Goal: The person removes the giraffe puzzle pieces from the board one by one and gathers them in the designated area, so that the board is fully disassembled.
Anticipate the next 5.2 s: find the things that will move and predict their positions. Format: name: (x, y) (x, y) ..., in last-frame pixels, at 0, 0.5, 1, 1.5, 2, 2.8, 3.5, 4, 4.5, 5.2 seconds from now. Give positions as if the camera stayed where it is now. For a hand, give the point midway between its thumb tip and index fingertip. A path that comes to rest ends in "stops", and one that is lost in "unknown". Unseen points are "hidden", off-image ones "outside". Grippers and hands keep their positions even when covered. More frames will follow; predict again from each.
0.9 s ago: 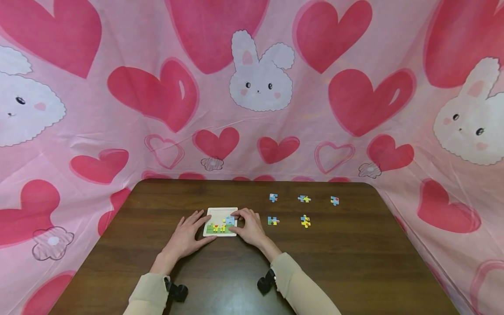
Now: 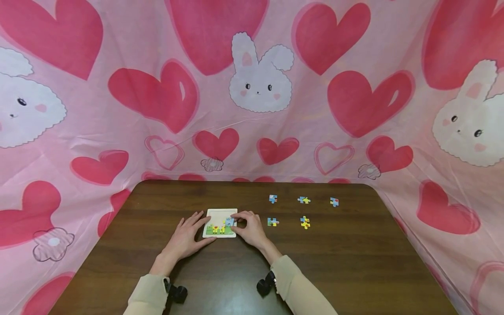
light blue puzzle piece with a yellow tab: (230, 222) (232, 220) (238, 212) (246, 205) (260, 205) (294, 204) (324, 211) (337, 220) (334, 225) (333, 226)
right hand: (229, 225) (232, 223) (238, 215) (248, 208) (261, 208) (297, 207) (326, 213) (339, 222) (338, 229) (335, 226)

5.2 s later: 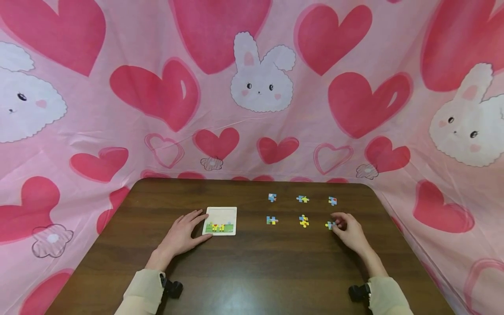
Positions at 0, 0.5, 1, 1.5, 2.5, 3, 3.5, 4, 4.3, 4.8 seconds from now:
right hand: (333, 224) (302, 216) (242, 224) (216, 230) (211, 230) stops

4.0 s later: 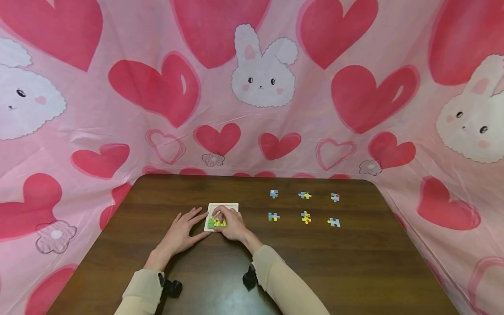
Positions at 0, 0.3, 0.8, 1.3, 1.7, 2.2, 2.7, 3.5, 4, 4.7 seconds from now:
green and yellow corner puzzle piece: (212, 223) (211, 223) (213, 223) (212, 223) (212, 221) (212, 223) (212, 223) (218, 213) (235, 214) (268, 228)
right hand: (212, 225) (211, 226) (210, 225) (210, 225) (210, 224) (211, 224) (210, 225) (217, 216) (235, 216) (268, 230)

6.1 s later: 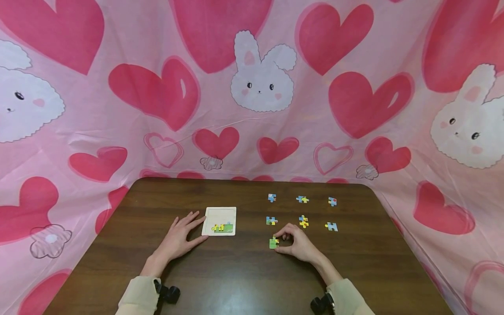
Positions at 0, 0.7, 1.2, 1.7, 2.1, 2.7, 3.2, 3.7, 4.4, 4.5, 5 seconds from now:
right hand: (275, 247) (263, 232) (232, 229) (215, 232) stops

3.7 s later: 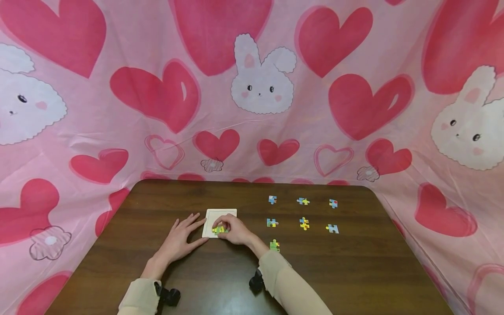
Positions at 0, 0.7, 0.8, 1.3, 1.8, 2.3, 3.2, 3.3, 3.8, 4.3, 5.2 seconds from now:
yellow and green puzzle piece with giraffe legs: (219, 230) (220, 229) (220, 229) (219, 230) (219, 229) (218, 230) (217, 232) (217, 232) (217, 229) (221, 222) (254, 224)
right hand: (214, 235) (217, 235) (217, 235) (215, 235) (214, 234) (216, 234) (214, 235) (215, 235) (215, 233) (219, 226) (255, 227)

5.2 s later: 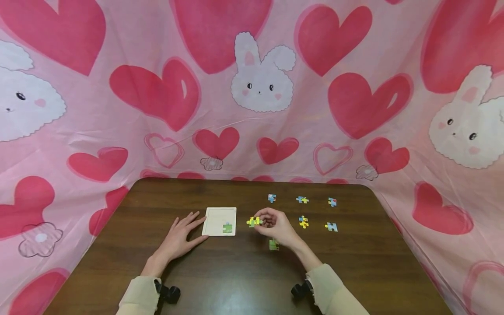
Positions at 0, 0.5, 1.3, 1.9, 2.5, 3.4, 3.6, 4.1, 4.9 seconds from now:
yellow and green puzzle piece with giraffe legs: (254, 221) (278, 224) (303, 243) stops
right hand: (254, 225) (280, 229) (305, 247) (307, 245) (284, 230) (239, 224) (232, 226) (222, 233) (225, 231)

